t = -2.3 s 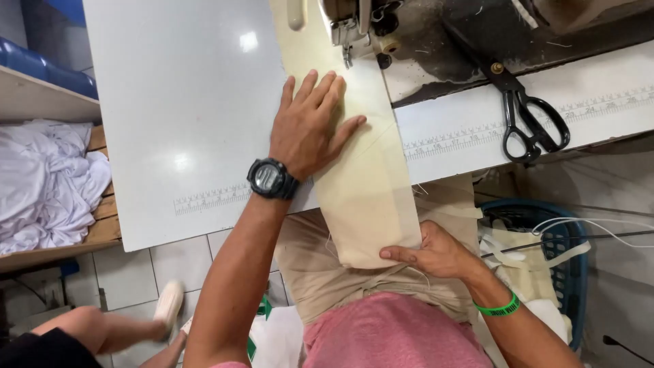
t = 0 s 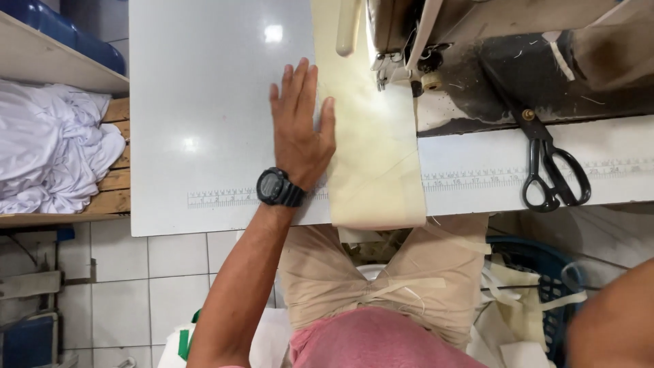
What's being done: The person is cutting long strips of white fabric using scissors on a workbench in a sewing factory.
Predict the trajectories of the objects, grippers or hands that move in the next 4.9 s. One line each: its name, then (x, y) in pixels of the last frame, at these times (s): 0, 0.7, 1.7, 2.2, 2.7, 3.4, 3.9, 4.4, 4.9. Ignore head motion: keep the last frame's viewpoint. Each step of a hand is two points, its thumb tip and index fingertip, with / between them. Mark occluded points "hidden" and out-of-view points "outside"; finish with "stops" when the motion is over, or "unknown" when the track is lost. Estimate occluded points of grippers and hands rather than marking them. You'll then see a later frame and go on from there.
long cream fabric strip: (372, 128) (381, 127) (379, 134) (366, 137) (369, 155) (365, 135) (367, 123) (367, 120) (385, 120)
left hand: (335, 104)/(317, 67) (387, 151)/(371, 87) (377, 155)/(357, 90) (350, 251)/(329, 258) (345, 258)/(333, 275) (337, 263)/(318, 265) (365, 149)/(343, 93) (368, 138)/(345, 87) (378, 132)/(373, 88)

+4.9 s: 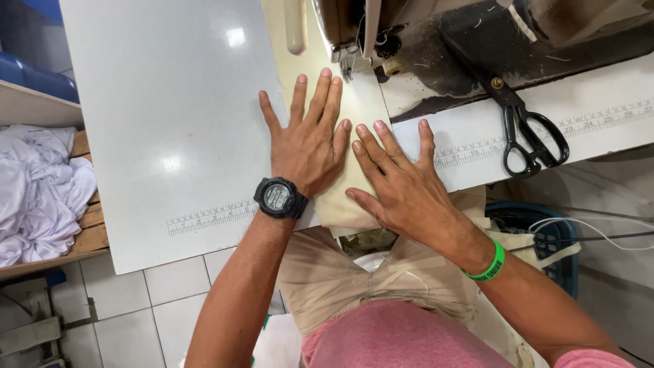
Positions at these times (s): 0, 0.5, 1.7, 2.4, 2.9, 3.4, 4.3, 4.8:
long cream fabric strip: (356, 110) (353, 109) (348, 155) (351, 164) (351, 166) (353, 183) (364, 218) (357, 186)
left hand: (351, 123)/(338, 78) (359, 126)/(339, 76) (330, 201)/(320, 183) (355, 281)/(349, 285) (352, 271)/(354, 264) (359, 293)/(359, 290) (368, 317)/(371, 312) (325, 109)/(315, 76)
right hand: (346, 191)/(354, 139) (348, 191)/(357, 153) (409, 288)/(415, 270) (391, 262)/(385, 249) (385, 280)/(377, 263) (385, 291)/(378, 271) (389, 316)/(385, 306) (387, 313)/(386, 299)

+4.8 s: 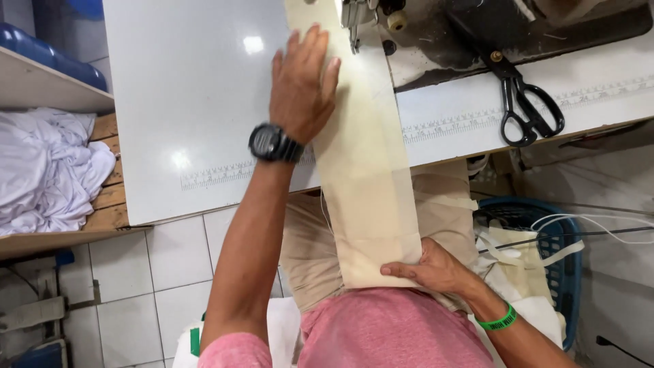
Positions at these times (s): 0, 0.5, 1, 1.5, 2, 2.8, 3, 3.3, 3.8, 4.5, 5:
long cream fabric strip: (360, 143) (361, 136) (364, 138) (358, 138) (361, 130) (354, 95) (357, 93) (361, 103) (353, 77) (345, 101) (350, 128)
left hand: (333, 64)/(325, 35) (374, 81)/(344, 31) (372, 96)/(333, 49) (379, 84)/(347, 33) (365, 137)/(332, 79) (368, 157)/(348, 99) (362, 102)/(345, 72) (366, 89)/(347, 39) (368, 86)/(346, 32) (359, 49)/outside (343, 219)/(337, 218)
right hand: (383, 271)/(383, 260) (382, 270)/(375, 249) (380, 269)/(384, 262) (378, 269)/(373, 253) (377, 264)/(378, 254) (376, 153)/(373, 148) (372, 152)/(374, 151) (370, 151)/(370, 147) (370, 149)/(369, 139) (373, 132)/(367, 113) (379, 218)/(382, 202)

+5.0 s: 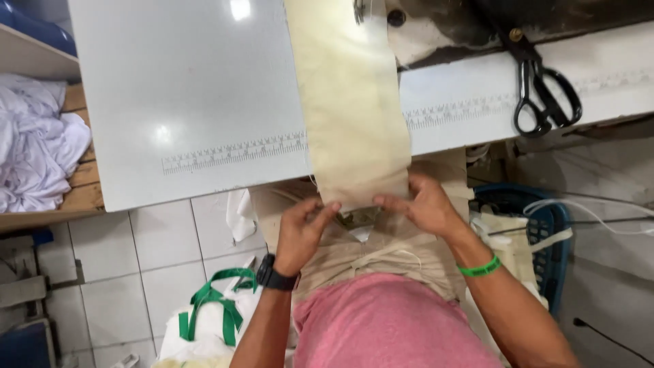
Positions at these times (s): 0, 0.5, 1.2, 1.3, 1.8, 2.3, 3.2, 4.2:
long cream fabric strip: (350, 107) (352, 118) (364, 119) (366, 112) (361, 94) (370, 76) (336, 60) (348, 58)
left hand: (340, 207)/(334, 205) (344, 216)/(343, 215) (363, 95)/(325, 33) (371, 85)/(335, 20) (376, 99)/(347, 29) (385, 99)/(367, 34) outside (357, 90)/(340, 22)
right hand: (378, 205)/(381, 188) (368, 230)/(367, 222) (378, 225)/(374, 210) (377, 229)/(371, 212) (377, 230)/(371, 229) (406, 167)/(406, 117) (350, 111)/(360, 51) (368, 145)/(355, 88)

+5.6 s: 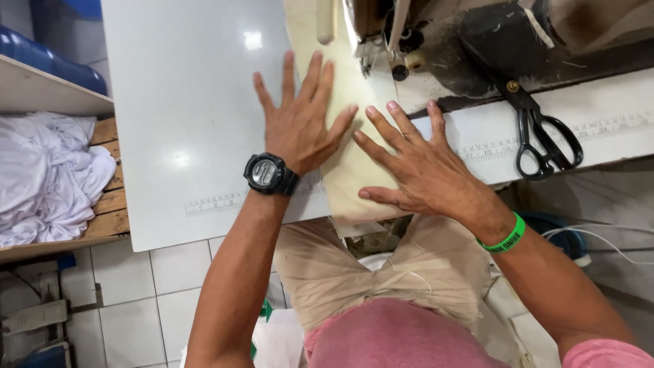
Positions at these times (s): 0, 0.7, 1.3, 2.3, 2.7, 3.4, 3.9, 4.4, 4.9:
long cream fabric strip: (353, 107) (358, 115) (352, 152) (359, 164) (362, 152) (367, 120) (368, 116) (356, 115) (359, 112)
left hand: (358, 114)/(330, 63) (359, 122)/(352, 80) (348, 240)/(331, 236) (357, 259)/(357, 267) (359, 260)/(362, 264) (369, 129)/(357, 85) (372, 129)/(359, 84) (362, 131)/(335, 85) (365, 132)/(339, 84)
right hand: (363, 197)/(354, 133) (363, 197)/(358, 133) (365, 204)/(355, 144) (385, 209)/(381, 175) (377, 195)/(374, 185) (371, 184)/(368, 173) (375, 174)/(383, 165) (375, 177)/(383, 166) (372, 179)/(382, 165)

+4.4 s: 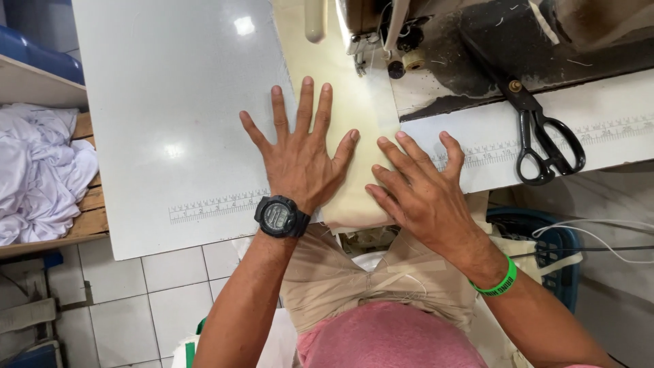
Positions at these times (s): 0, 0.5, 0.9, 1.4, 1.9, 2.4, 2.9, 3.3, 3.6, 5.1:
long cream fabric strip: (349, 114) (352, 111) (354, 112) (353, 104) (348, 115) (356, 154) (361, 195) (367, 172) (372, 167) (372, 176)
left hand: (356, 133)/(326, 83) (359, 134)/(330, 81) (360, 131)/(329, 77) (358, 114)/(324, 60) (352, 90)/(320, 36) (349, 259)/(323, 237) (347, 291)/(348, 292) (374, 177)/(326, 122) (378, 182)/(355, 126) (387, 198)/(367, 136)
right hand: (369, 182)/(378, 171) (366, 185)/(376, 171) (363, 184)/(376, 167) (364, 167)/(374, 149) (366, 153)/(371, 129) (387, 255)/(400, 205) (381, 284)/(379, 273) (386, 280)/(380, 282) (393, 276)/(425, 288) (385, 263)/(391, 270)

